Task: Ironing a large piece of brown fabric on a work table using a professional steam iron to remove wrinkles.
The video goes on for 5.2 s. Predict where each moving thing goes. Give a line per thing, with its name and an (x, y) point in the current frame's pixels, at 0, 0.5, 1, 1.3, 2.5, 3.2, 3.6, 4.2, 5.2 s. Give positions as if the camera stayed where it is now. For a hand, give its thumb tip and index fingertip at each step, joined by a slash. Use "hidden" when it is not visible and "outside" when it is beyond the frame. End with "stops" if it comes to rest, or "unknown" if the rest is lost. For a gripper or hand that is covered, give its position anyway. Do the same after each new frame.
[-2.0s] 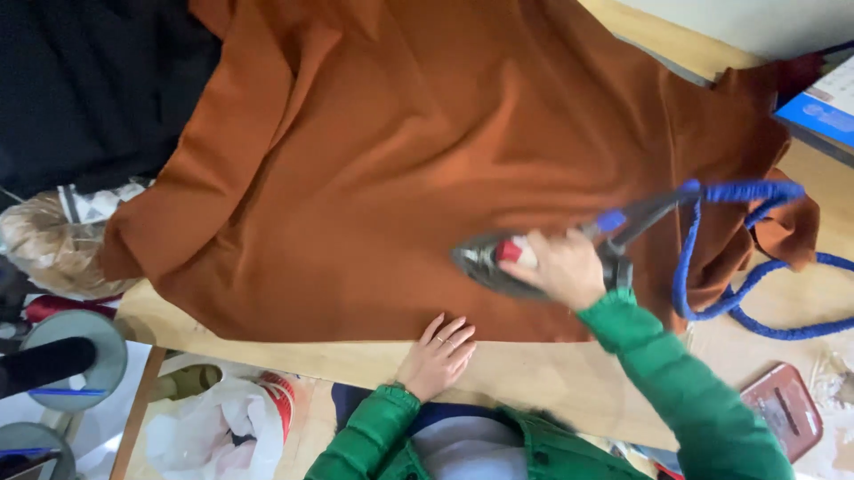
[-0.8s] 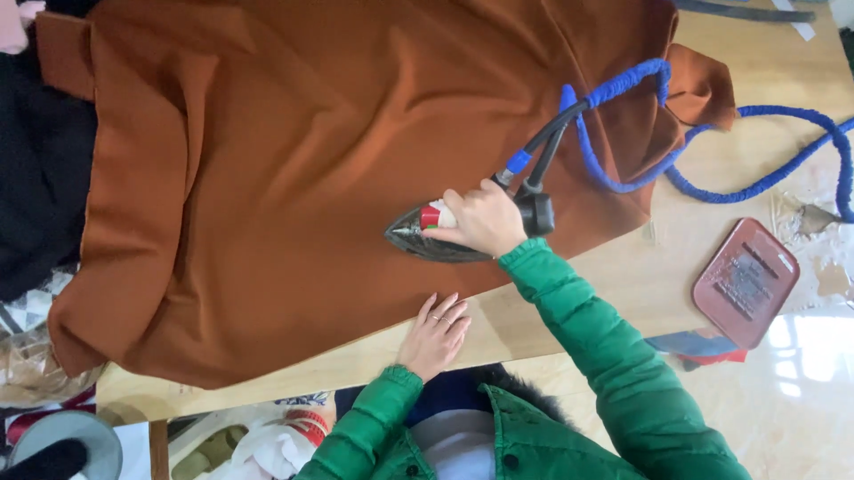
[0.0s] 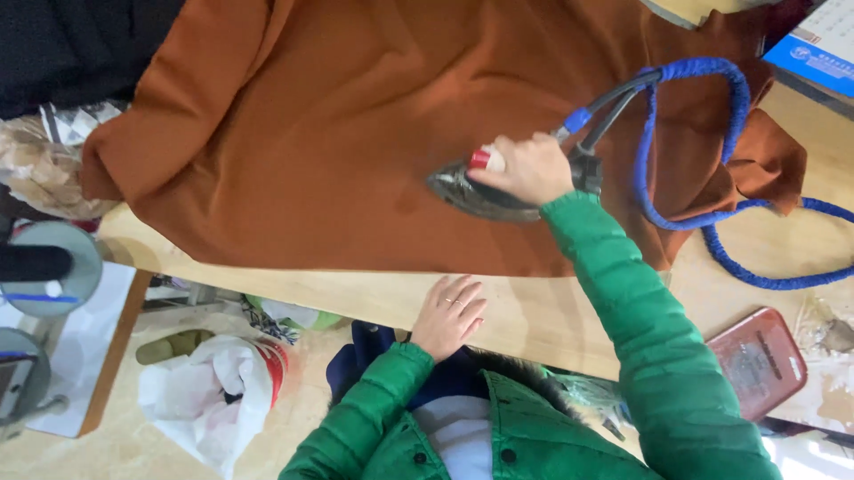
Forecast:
steam iron with blue hose: (512, 184) (555, 253) (545, 253) (506, 242) (464, 247) (401, 250) (397, 247) (365, 252) (337, 255)
left hand: (482, 314)/(482, 300) (505, 333)/(504, 316) (503, 331)/(504, 315) (502, 332)/(504, 317) (501, 332)/(505, 320) (318, 289)/(301, 276) (291, 287)/(280, 264) (291, 288)/(269, 265) (259, 301)/(231, 282)
right hand: (470, 178)/(504, 156) (519, 262)/(553, 238) (508, 267)/(539, 237) (466, 245)/(500, 223) (420, 255)/(451, 225) (355, 258)/(387, 229) (351, 258)/(381, 228) (321, 267)/(349, 235) (291, 274)/(320, 239)

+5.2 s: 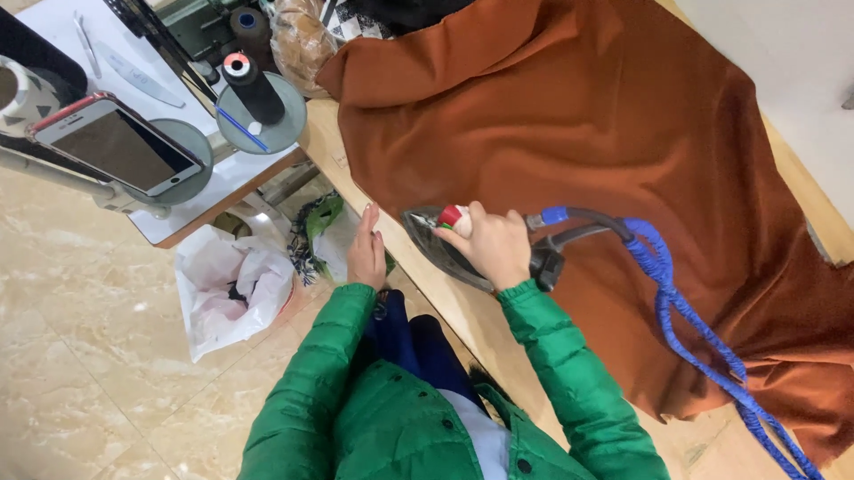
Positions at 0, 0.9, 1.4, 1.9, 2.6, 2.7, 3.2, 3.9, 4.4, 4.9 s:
steam iron with blue hose: (479, 244) (503, 205) (528, 246) (592, 222) (597, 219) (600, 216) (654, 152) (603, 173) (605, 125) (571, 167)
left hand: (377, 235)/(370, 207) (390, 233)/(380, 211) (444, 226)/(442, 196) (460, 232)/(468, 208) (552, 129)/(569, 109) (548, 116)/(560, 90) (527, 189)/(539, 159) (498, 233)/(513, 209) (496, 256)/(515, 236) (485, 278)/(503, 259)
right hand: (436, 234)/(473, 224) (465, 184)/(504, 180) (494, 218)/(530, 224) (561, 195)/(595, 208) (557, 211)/(596, 211) (560, 207)/(599, 209) (628, 125)/(664, 134) (572, 151)/(608, 156) (587, 85)/(616, 102) (535, 147)/(571, 154)

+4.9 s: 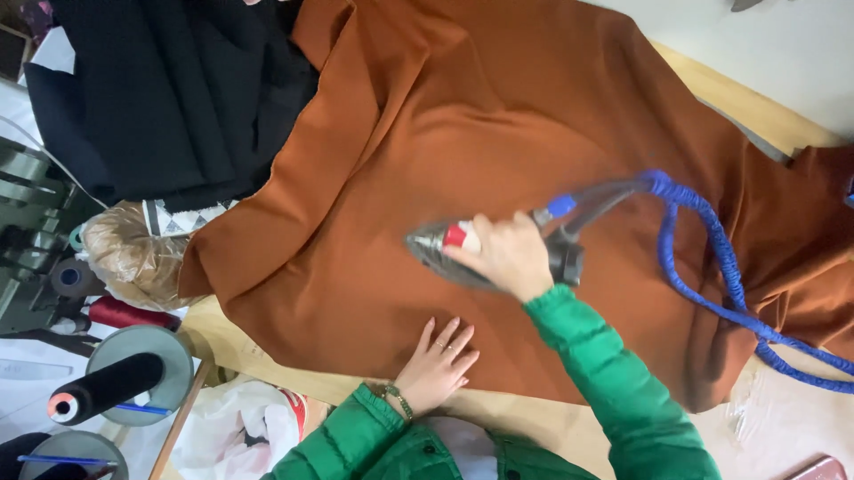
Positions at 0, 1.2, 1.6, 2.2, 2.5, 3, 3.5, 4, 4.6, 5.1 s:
steam iron with blue hose: (491, 252) (550, 254) (597, 285) (623, 205) (624, 205) (621, 194) (609, 194) (593, 382) (653, 337) (657, 277)
left hand: (466, 378)/(474, 352) (472, 365)/(479, 317) (482, 363)/(485, 316) (482, 351)/(484, 306) (479, 351)/(484, 305) (478, 351)/(484, 306) (479, 351)/(485, 306) (473, 357)/(473, 311) (487, 403)/(489, 357) (514, 420)/(503, 376)
right hand: (444, 249)/(484, 237) (507, 233)/(538, 222) (556, 276)/(594, 274) (595, 178)/(631, 185) (596, 178)/(633, 183) (589, 167)/(631, 170) (579, 159)/(605, 163) (549, 384)/(589, 375) (619, 330)/(658, 318) (621, 261)/(659, 248)

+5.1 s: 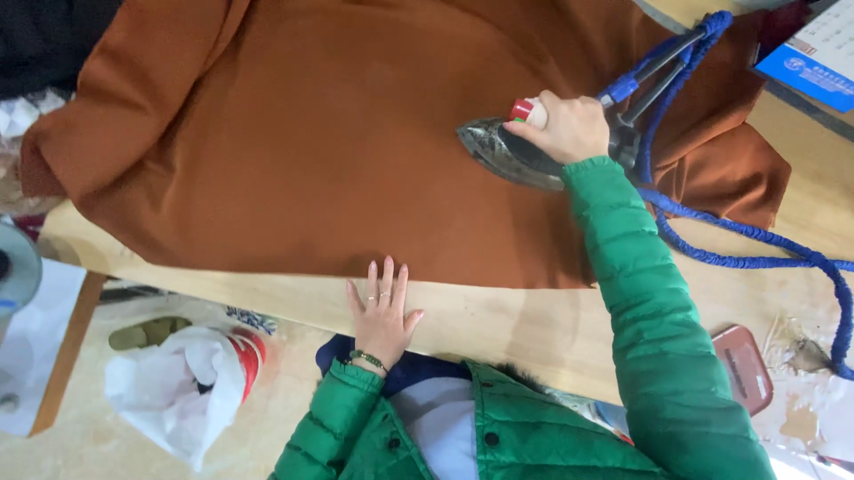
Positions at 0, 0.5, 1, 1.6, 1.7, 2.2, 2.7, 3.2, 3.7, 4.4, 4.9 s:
steam iron with blue hose: (544, 145) (547, 272) (542, 276) (460, 202) (457, 203) (471, 199) (495, 94) (490, 73) (475, 68) (436, 198) (434, 202)
left hand: (422, 312)/(405, 268) (439, 311)/(420, 268) (427, 315)/(406, 271) (383, 308)/(356, 266) (372, 299)/(342, 260) (338, 252)/(305, 221) (337, 253)/(304, 222) (336, 252)/(305, 221) (337, 251)/(306, 221) (322, 249)/(315, 222) (319, 251)/(312, 225)
right hand: (506, 131)/(544, 114) (508, 282)/(543, 261) (501, 291)/(532, 265) (416, 209)/(452, 188) (415, 210)/(451, 186) (430, 203)/(466, 183) (456, 70)/(497, 63) (451, 39)/(493, 38) (431, 35)/(476, 33) (393, 201)/(430, 177) (390, 206)/(427, 183)

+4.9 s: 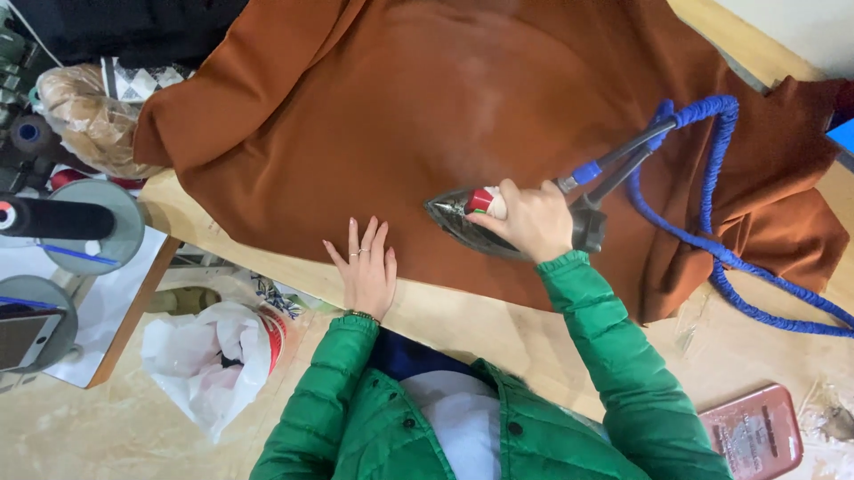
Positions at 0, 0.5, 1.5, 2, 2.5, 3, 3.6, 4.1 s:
steam iron with blue hose: (512, 220) (505, 208) (482, 274) (450, 269) (405, 277) (407, 281) (562, 254) (647, 385)
left hand: (389, 250)/(387, 224) (383, 249)/(382, 224) (336, 247)/(330, 229) (327, 250)/(322, 232) (311, 257)/(310, 239) (323, 254)/(319, 237) (349, 244)/(331, 230) (345, 243)/(319, 226)
right hand: (470, 218)/(508, 201) (465, 196)/(505, 183) (443, 266)/(481, 249) (419, 260)/(458, 242) (397, 262)/(435, 241) (402, 270)/(435, 246) (523, 251)/(563, 228) (607, 368)/(621, 357)

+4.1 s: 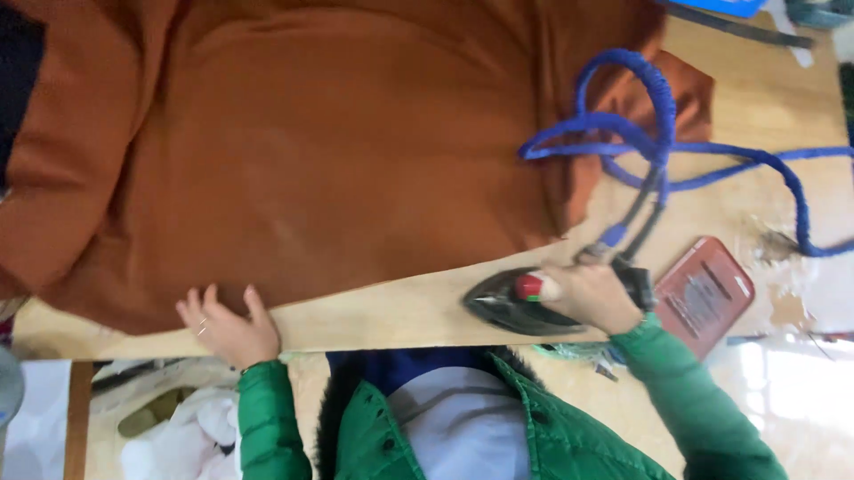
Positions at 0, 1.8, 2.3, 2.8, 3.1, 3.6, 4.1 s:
steam iron with blue hose: (554, 297) hidden (706, 307) stops
large brown fabric: (327, 140) (468, 271) (413, 214) (326, 125) (324, 126) (337, 133) (336, 156)
left hand: (251, 290)/(212, 286) outside unknown

